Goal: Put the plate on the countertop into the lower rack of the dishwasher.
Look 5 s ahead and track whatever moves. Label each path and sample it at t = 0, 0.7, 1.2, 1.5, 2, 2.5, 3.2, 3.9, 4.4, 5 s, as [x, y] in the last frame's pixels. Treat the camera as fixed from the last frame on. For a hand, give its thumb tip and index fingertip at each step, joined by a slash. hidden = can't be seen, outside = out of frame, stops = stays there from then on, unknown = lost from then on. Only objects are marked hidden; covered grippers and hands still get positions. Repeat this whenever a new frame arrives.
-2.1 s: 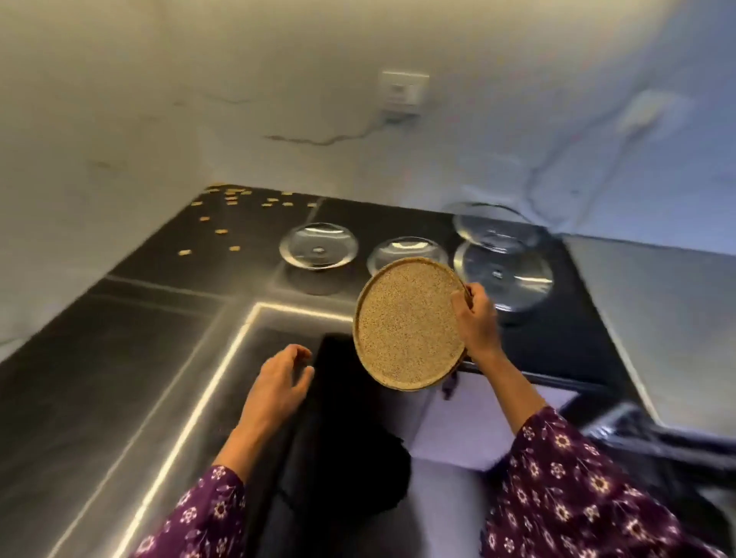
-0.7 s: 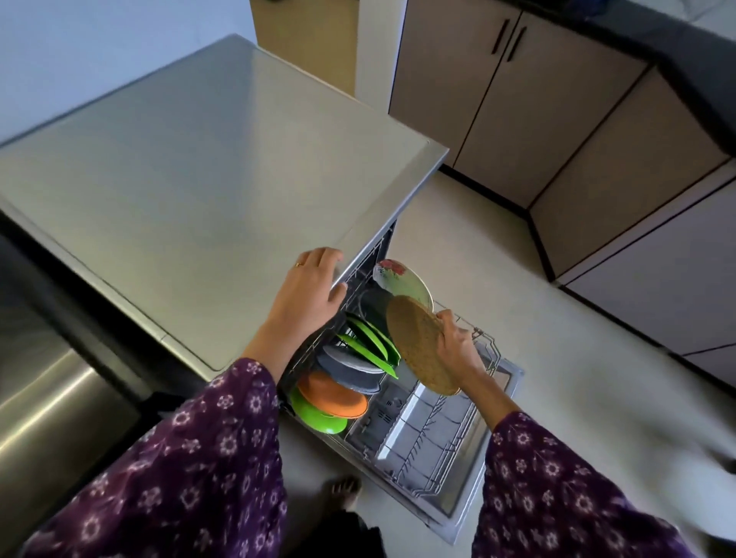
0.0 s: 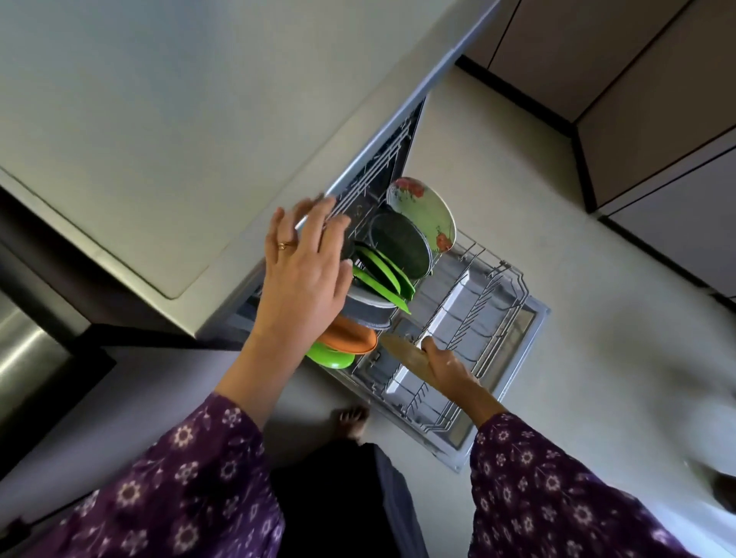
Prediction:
speckled beige plate: [411, 358] [378, 377] [384, 380] [389, 385] [391, 398] [400, 390] [394, 401] stops
left hand: [340, 260]/[336, 223] [317, 280]/[300, 232] [320, 284]/[302, 229] [320, 283]/[302, 228] [319, 281]/[303, 230] [318, 283]/[304, 230] [317, 286]/[304, 230] outside unknown
right hand: [424, 361]/[423, 346] [400, 400]/[394, 383] [410, 411]/[410, 400] [415, 416]/[417, 410] [411, 437]/[420, 416] [425, 424]/[422, 415] [423, 451]/[423, 425] [178, 495]/[173, 481] unknown

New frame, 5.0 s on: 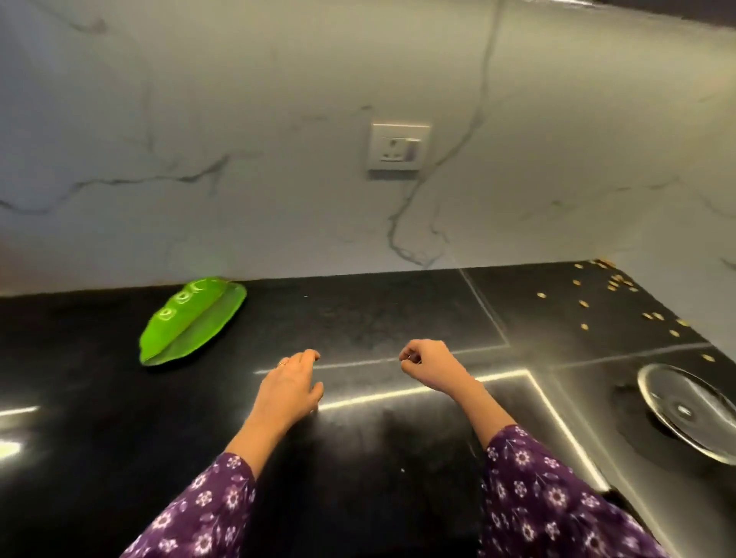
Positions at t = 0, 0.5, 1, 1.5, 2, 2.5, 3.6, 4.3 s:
green leaf-shaped plate: [191, 320] [191, 320] [207, 311] [376, 324] outside hidden hidden outside
left hand: [322, 379]/[318, 351] [191, 347]/[178, 326] [178, 333]/[166, 315] [337, 330]/[334, 307] outside unknown
right hand: [405, 364]/[401, 363] [242, 324]/[248, 327] [222, 325]/[229, 318] [410, 321]/[407, 315] outside unknown

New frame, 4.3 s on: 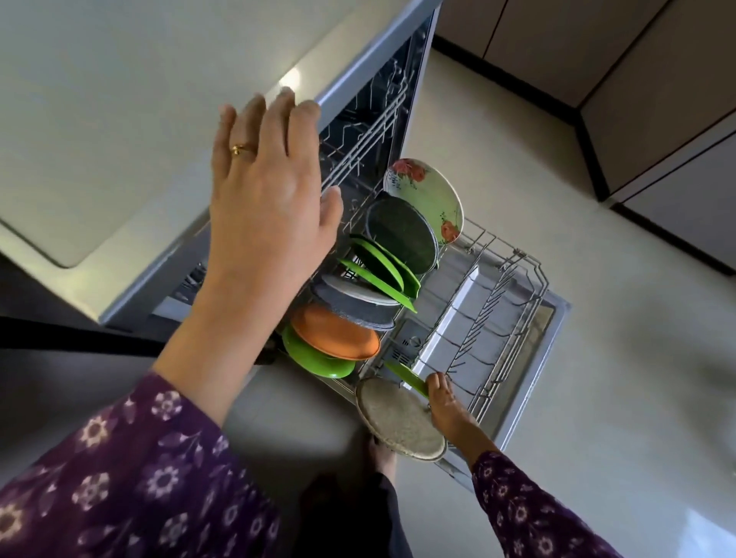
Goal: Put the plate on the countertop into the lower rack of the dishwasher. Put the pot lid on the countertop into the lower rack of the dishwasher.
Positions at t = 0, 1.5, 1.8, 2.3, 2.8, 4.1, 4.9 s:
green leaf-shaped plate: [408, 377] [397, 377] [399, 389] [406, 386] stops
large glass pot lid: outside outside outside outside outside hidden [557, 234]
left hand: [322, 181]/[294, 112] [323, 208]/[298, 114] [325, 220]/[305, 108] outside unknown
right hand: [446, 412]/[429, 393] [403, 409]/[415, 387] [397, 393]/[400, 382] [184, 347]/[193, 348] unknown

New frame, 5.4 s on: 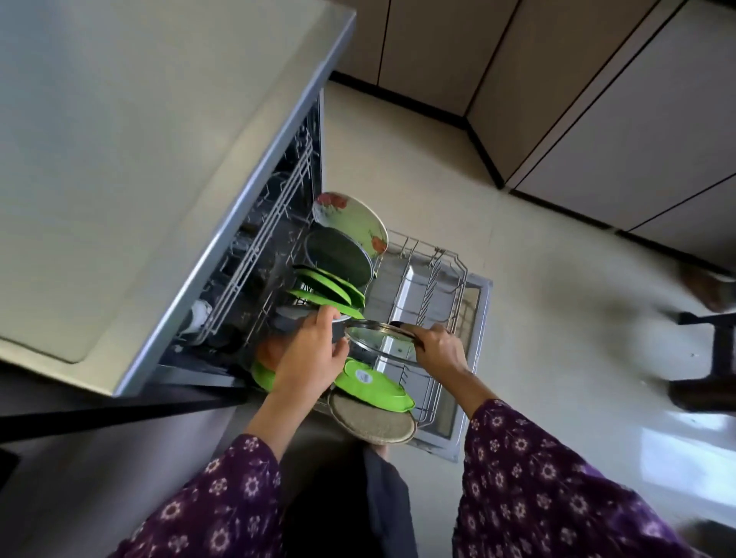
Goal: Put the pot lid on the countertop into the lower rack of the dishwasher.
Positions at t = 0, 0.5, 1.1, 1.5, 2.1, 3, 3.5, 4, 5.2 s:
large glass pot lid: [383, 342] [379, 355] [386, 362] [385, 376] [390, 377] [385, 378] [385, 381] [384, 379] [394, 357]
left hand: [345, 339]/[337, 317] [352, 361]/[349, 343] [356, 371]/[352, 356] [360, 375]/[356, 362] [367, 382]/[364, 365] [357, 383]/[354, 368] [361, 381]/[359, 366] [362, 379]/[361, 364] [366, 363]/[362, 348]
right hand: [419, 336]/[399, 317] [414, 372]/[401, 351] [418, 380]/[406, 364] [418, 389]/[404, 374] [424, 394]/[405, 377] [413, 392]/[400, 381] [425, 404]/[407, 388] [423, 397]/[405, 381] [438, 378]/[420, 357]

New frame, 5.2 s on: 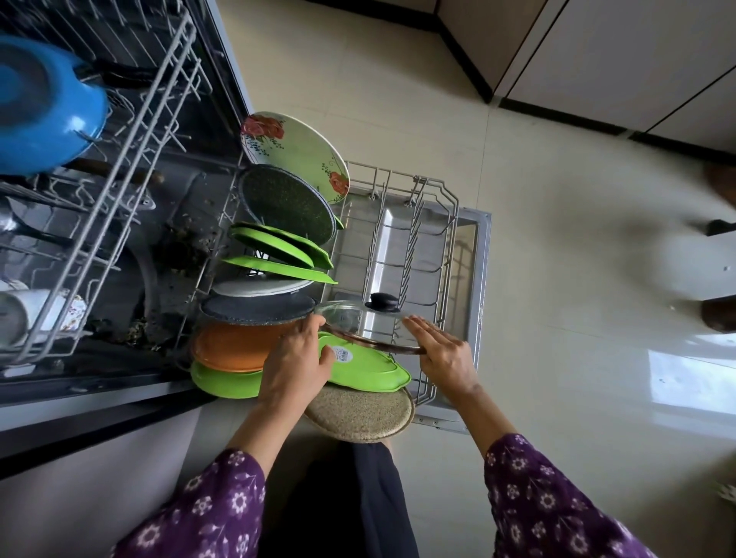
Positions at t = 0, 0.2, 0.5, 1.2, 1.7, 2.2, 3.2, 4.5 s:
large glass pot lid: [370, 326] [376, 310] [372, 316] [378, 313] stops
left hand: [328, 342]/[321, 322] [326, 337]/[320, 319] [326, 334]/[320, 315] [318, 346]/[312, 327] [232, 280]/[207, 233] unknown
right hand: [433, 346]/[405, 320] [434, 339]/[409, 307] [418, 333]/[400, 316] [415, 332]/[412, 300] [277, 235]/[268, 202] unknown

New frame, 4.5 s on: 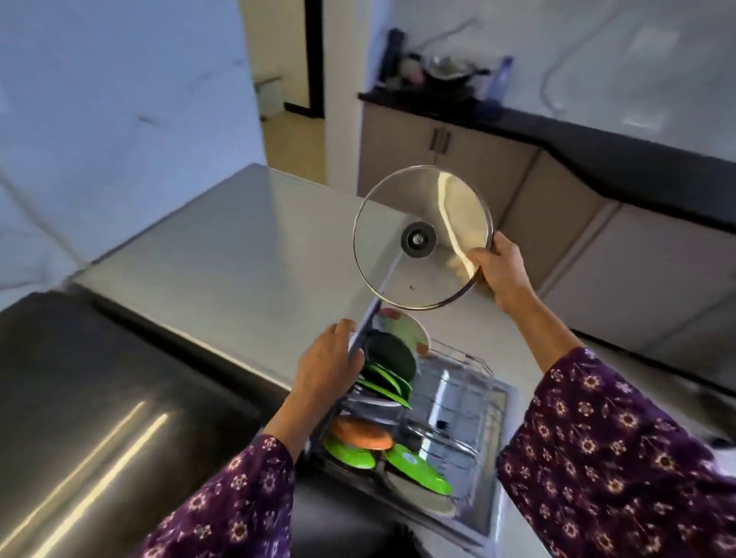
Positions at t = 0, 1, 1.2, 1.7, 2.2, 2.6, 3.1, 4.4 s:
medium glass pot lid: [422, 237] [449, 370] [448, 378] [443, 391] [449, 401] [455, 403] stops
left hand: [358, 347]/[353, 324] [433, 378]/[429, 367] [431, 393]/[428, 382] [431, 400]/[428, 390] [435, 400]/[431, 390] [444, 357]/[437, 344] [302, 363]/[287, 344] outside
right hand: [468, 260]/[467, 248] [474, 376]/[462, 366] [472, 385]/[461, 373] [466, 394]/[455, 382] [464, 412]/[465, 401] [447, 339]/[447, 332] [302, 310]/[304, 312] outside

